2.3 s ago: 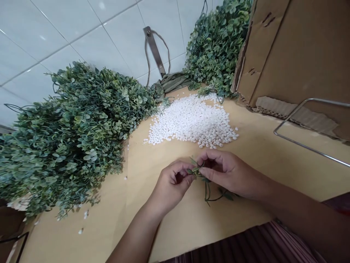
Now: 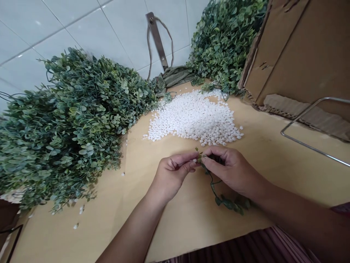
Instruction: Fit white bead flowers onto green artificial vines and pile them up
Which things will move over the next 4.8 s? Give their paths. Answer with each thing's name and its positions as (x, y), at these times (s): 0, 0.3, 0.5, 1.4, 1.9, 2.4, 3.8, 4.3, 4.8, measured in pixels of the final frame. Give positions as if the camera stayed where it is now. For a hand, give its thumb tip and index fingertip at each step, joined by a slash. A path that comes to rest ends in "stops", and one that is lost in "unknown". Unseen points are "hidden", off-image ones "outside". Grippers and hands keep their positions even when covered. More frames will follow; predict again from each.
green artificial vine sprig: (213, 186) (212, 186) (212, 187) (210, 189) (208, 191) (209, 191) (209, 191) (206, 190) (207, 187)
left hand: (201, 163)/(199, 155) (200, 161)/(197, 158) (200, 160)/(197, 158) (203, 164)/(197, 159) (202, 166)/(197, 162) (201, 169)/(199, 165) (200, 162)/(197, 160) (200, 160)/(196, 158) (190, 151)/(188, 146)
right hand: (202, 160)/(203, 168) (203, 162)/(203, 169) (203, 162)/(202, 169) (205, 164)/(201, 169) (203, 164)/(202, 171) (203, 165)/(200, 171) (202, 164)/(199, 170) (200, 163)/(199, 170) (200, 162)/(195, 166)

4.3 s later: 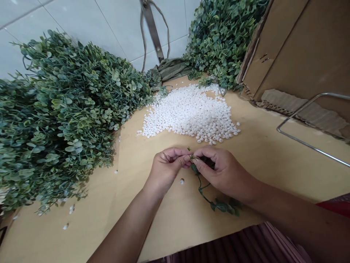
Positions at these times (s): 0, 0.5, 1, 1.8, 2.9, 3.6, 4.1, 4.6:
green artificial vine sprig: (201, 188) (203, 185) (199, 223) (201, 228) (210, 251) (221, 206) (215, 202) (211, 205)
white bead flower: (190, 159) (189, 158) hidden hidden (226, 242) (221, 213) (211, 210) (208, 211)
left hand: (196, 157)/(191, 155) (186, 148)/(184, 143) (191, 162)/(196, 160) (174, 216)/(176, 207) (194, 200)/(208, 205) (177, 184)/(187, 183) (189, 184)/(189, 179) (185, 180)/(186, 172)
right hand: (196, 160)/(194, 167) (196, 159)/(191, 164) (188, 183)/(185, 189) (190, 187)/(195, 191) (196, 225)/(191, 206) (202, 191)/(206, 199) (195, 189)/(200, 199) (192, 188)/(194, 199)

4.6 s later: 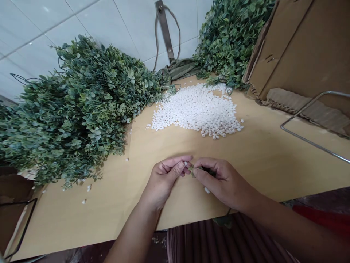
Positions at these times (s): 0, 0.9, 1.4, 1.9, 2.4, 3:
white bead flower: (186, 164) (189, 165) (189, 168) stops
left hand: (189, 163)/(190, 158) (194, 167)/(193, 164) (196, 170)/(192, 167) stops

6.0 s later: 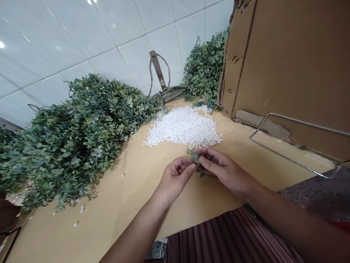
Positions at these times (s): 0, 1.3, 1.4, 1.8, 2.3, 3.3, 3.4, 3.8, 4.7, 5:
green artificial vine sprig: (198, 163) (210, 174) (213, 174) (214, 173) (214, 172) (207, 177) stops
left hand: (200, 166)/(196, 163) (199, 167)/(193, 173) (198, 170)/(193, 177) (191, 151)/(192, 149) (186, 150)/(190, 150) (200, 159)/(198, 159) (200, 158)/(197, 159) (201, 159)/(197, 155) (202, 162)/(198, 159) (203, 162)/(199, 158)
right hand: (197, 160)/(195, 155) (214, 152)/(217, 153) (221, 148)/(223, 151) (209, 158)/(208, 160) (209, 155)/(211, 161) (200, 161)/(201, 171) (200, 161)/(201, 172) (201, 161)/(202, 172) stops

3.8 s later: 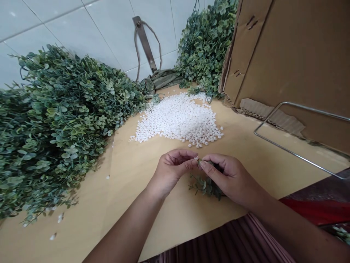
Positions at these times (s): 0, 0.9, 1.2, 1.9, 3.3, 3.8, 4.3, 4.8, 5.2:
green artificial vine sprig: (208, 183) (209, 184) (209, 183) (209, 183) (213, 178) (203, 191) (204, 185) (201, 176) (204, 171)
white bead flower: (196, 159) (195, 162) (195, 161) (196, 161) (205, 152) (189, 169) (194, 168) (184, 165) (185, 167)
left hand: (201, 161)/(195, 155) (202, 164)/(196, 159) (203, 164)/(197, 159) (204, 165)/(197, 159) (200, 177)/(200, 169) (199, 172)/(202, 170) (194, 165)/(203, 165) (189, 148)/(192, 143) (195, 150)/(192, 148)
right hand: (200, 163)/(201, 175) (202, 164)/(206, 178) (202, 164)/(204, 177) (201, 164)/(205, 178) (206, 157)/(204, 162) (203, 173)/(204, 169) (198, 169)/(194, 171) (201, 163)/(200, 174) (204, 159)/(207, 173)

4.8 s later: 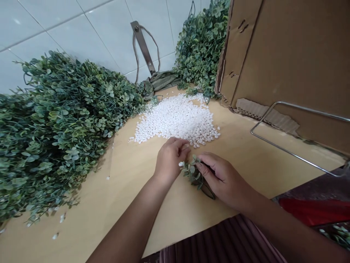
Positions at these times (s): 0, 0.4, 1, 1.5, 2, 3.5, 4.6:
green artificial vine sprig: (197, 175) (200, 171) (202, 172) (205, 175) (206, 174) (207, 176) (210, 175)
white bead flower: (181, 164) (182, 167) (186, 169) (189, 173) (190, 172) (188, 176) (191, 174)
white bead flower: hidden hidden (192, 156) (196, 159) (197, 159) hidden (210, 151)
left hand: (186, 148)/(190, 143) (191, 150)/(189, 148) (196, 158)/(199, 152) (200, 164)/(203, 155) (201, 162)/(202, 158) (204, 162)/(202, 162) (210, 166)/(206, 158)
right hand: (197, 163)/(196, 173) (200, 158)/(203, 172) (200, 161)/(206, 174) (202, 162)/(202, 172) (203, 162)/(204, 172) (205, 163)/(205, 173) (209, 156)/(205, 160)

